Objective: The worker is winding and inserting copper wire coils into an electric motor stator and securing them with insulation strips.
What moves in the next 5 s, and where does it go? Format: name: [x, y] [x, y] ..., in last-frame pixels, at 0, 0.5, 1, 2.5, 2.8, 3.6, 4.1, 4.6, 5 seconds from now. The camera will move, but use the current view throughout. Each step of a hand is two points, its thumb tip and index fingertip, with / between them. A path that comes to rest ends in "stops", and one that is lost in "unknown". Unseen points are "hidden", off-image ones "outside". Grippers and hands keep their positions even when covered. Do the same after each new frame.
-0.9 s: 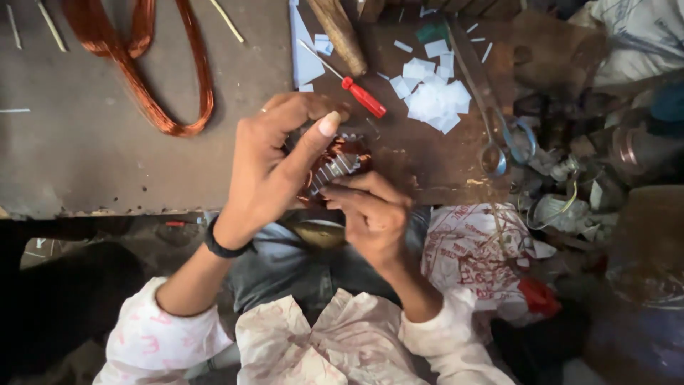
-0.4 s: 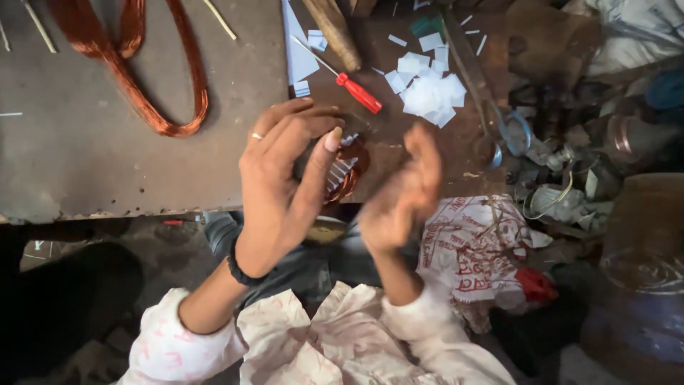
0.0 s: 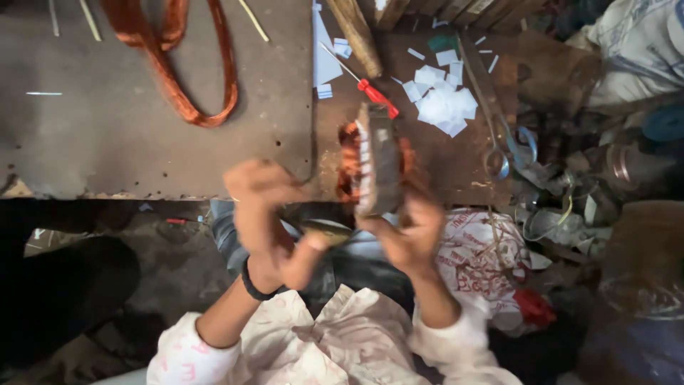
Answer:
motor stator with copper windings: [374, 160] [359, 161] [351, 177] [345, 154] [348, 156] [326, 147] [325, 156] [349, 149] [361, 147]
red-handled screwdriver: [362, 84] [362, 84] [362, 84] [363, 205] [358, 207] [349, 197] [342, 188] [389, 228] [392, 228]
left hand: [336, 240]/[311, 179] [374, 243]/[338, 189] [337, 110]/[338, 81] [376, 167]/[338, 91] [378, 170]/[337, 89] [334, 136]/[323, 100] [330, 126]/[326, 109] [389, 121]/[380, 111] [409, 132]/[396, 125]
right hand: [356, 214]/[370, 189] [355, 220]/[365, 180] [381, 206]/[364, 199] [374, 226]/[367, 200] [369, 232]/[363, 206] [373, 242]/[334, 237] [381, 254]/[358, 248] [459, 334]/[395, 297] [439, 294]/[406, 278]

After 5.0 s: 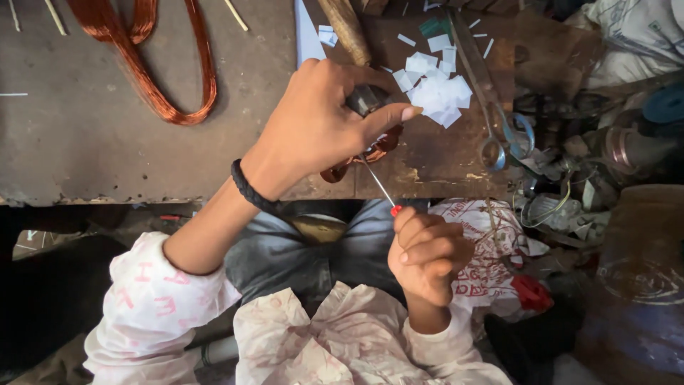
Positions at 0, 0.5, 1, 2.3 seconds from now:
motor stator with copper windings: [361, 126] [372, 127] [356, 124] [360, 150]
red-handled screwdriver: [394, 209] [394, 189] [390, 186] [446, 150]
left hand: [411, 109]/[397, 103] [412, 132]/[400, 104] [385, 110]/[364, 55] [358, 152]/[357, 121]
right hand: [442, 274]/[408, 260] [433, 219]/[402, 220] [435, 250]/[397, 239] [499, 179]/[455, 191]

